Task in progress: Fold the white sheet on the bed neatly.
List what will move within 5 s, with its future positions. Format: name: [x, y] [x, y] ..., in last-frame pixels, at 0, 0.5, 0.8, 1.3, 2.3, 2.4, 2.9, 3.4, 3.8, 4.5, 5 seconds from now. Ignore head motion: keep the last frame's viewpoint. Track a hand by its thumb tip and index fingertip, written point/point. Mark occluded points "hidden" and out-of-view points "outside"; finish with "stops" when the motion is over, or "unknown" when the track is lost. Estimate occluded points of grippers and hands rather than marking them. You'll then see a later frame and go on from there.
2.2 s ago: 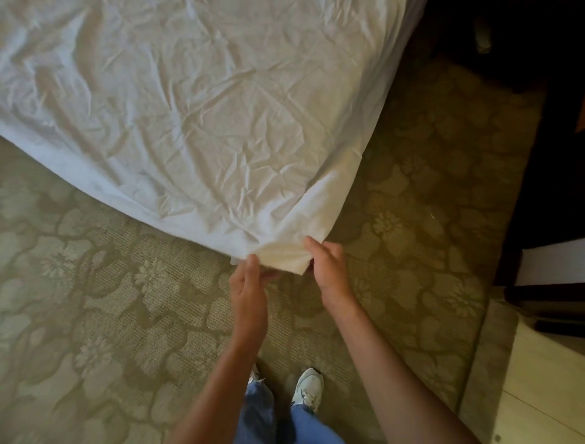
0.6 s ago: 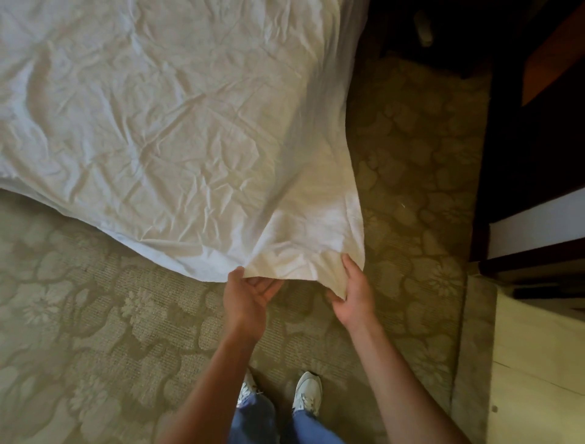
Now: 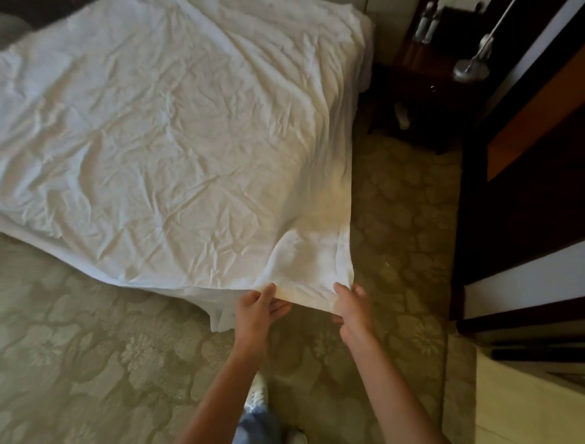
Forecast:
white bed sheet: [183, 146] [153, 56] [166, 32] [211, 14] outside outside outside outside outside outside outside
left hand: [272, 286]/[280, 294] [274, 172]/[275, 165] [280, 141]/[285, 161] [313, 95]/[310, 112] [360, 0]/[359, 16] outside/[356, 2] outside outside outside outside outside
right hand: [334, 284]/[337, 282] [313, 164]/[311, 167] [312, 124]/[316, 133] [334, 81]/[332, 91] outside/[410, 4] outside outside outside outside outside outside

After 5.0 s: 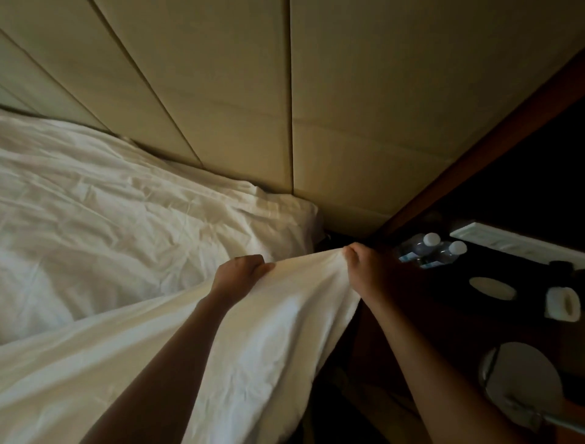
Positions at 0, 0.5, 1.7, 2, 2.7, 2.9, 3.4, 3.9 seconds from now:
white bed sheet: [137, 293] [198, 269] [218, 236] [220, 240] [218, 235] [211, 236] [202, 232] [176, 261]
left hand: [270, 261]/[255, 278] [274, 237]/[262, 250] [282, 220]/[269, 227] [281, 223]/[264, 232] [286, 211]/[273, 215] [274, 214]/[261, 223] [274, 203]/[267, 205] [253, 246]/[246, 229]
right hand: [349, 245]/[344, 252] [334, 248]/[346, 266] [319, 225]/[319, 235] [327, 217]/[324, 226] [319, 221]/[316, 231] [308, 222]/[308, 230] [313, 213]/[313, 219] [282, 240]/[286, 227]

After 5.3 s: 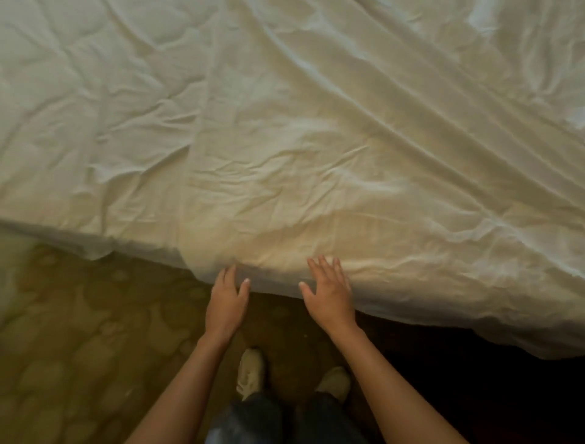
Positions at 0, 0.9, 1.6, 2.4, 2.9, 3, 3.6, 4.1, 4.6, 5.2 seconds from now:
white bed sheet: [384, 156] [293, 187] [289, 205] outside stops
left hand: [247, 279]/[234, 264] [177, 277]/[181, 284] [183, 333]/[189, 334] outside unknown
right hand: [301, 279]/[310, 252] [211, 290]/[222, 263] [218, 302]/[223, 273] outside unknown

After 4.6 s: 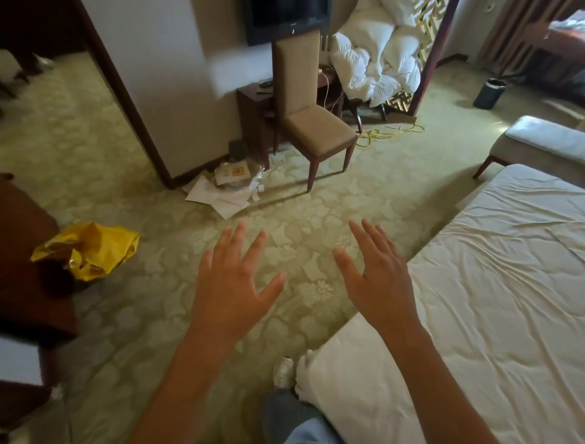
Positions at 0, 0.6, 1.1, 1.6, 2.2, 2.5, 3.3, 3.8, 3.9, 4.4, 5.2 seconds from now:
left hand: [283, 272]/[263, 229] [317, 128]/[310, 112] [368, 76]/[368, 66] [433, 63]/[438, 57] [500, 53]/[503, 51] [517, 46]/[522, 45] outside outside outside outside outside
right hand: [339, 247]/[351, 218] [347, 118]/[363, 110] [388, 65]/[405, 66] [450, 53]/[467, 59] [521, 46]/[532, 57] [537, 42]/[549, 52] outside outside outside outside outside

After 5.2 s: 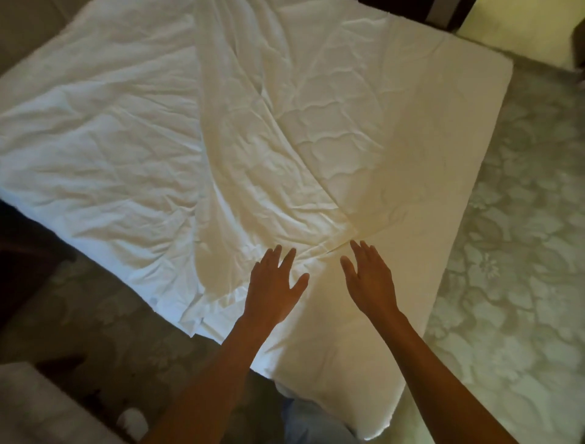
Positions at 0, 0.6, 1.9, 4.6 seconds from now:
white bed sheet: [192, 156] [227, 195] [158, 126] [1, 57]
left hand: [309, 271]/[291, 245] [288, 257]/[297, 271] [154, 217]/[160, 214] outside
right hand: [344, 258]/[353, 241] [334, 240]/[334, 247] [245, 194]/[244, 185] outside

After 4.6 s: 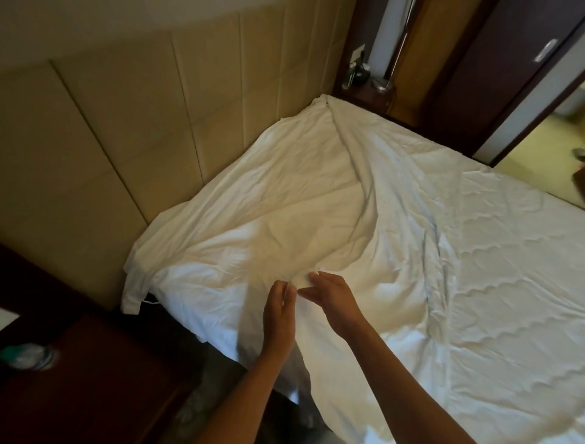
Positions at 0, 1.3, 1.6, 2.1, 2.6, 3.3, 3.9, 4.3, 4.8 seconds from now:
white bed sheet: [320, 229] [344, 208] [345, 199] [308, 197] [252, 182] [215, 183] [207, 215] [201, 219] [209, 225]
left hand: [287, 286]/[292, 289] [239, 247]/[246, 251] [207, 253]/[218, 253] [198, 267]/[193, 259] [180, 216]/[186, 218] [114, 228]/[120, 245] [135, 259]/[141, 277] [115, 277]/[122, 288] [143, 280]/[142, 281]
right hand: [310, 275]/[296, 278] [259, 226]/[269, 246] [273, 231]/[286, 246] [227, 212]/[239, 226] [177, 198]/[189, 213] [132, 214]/[145, 222] [152, 233]/[163, 239] [132, 247]/[144, 250] [162, 253]/[165, 252]

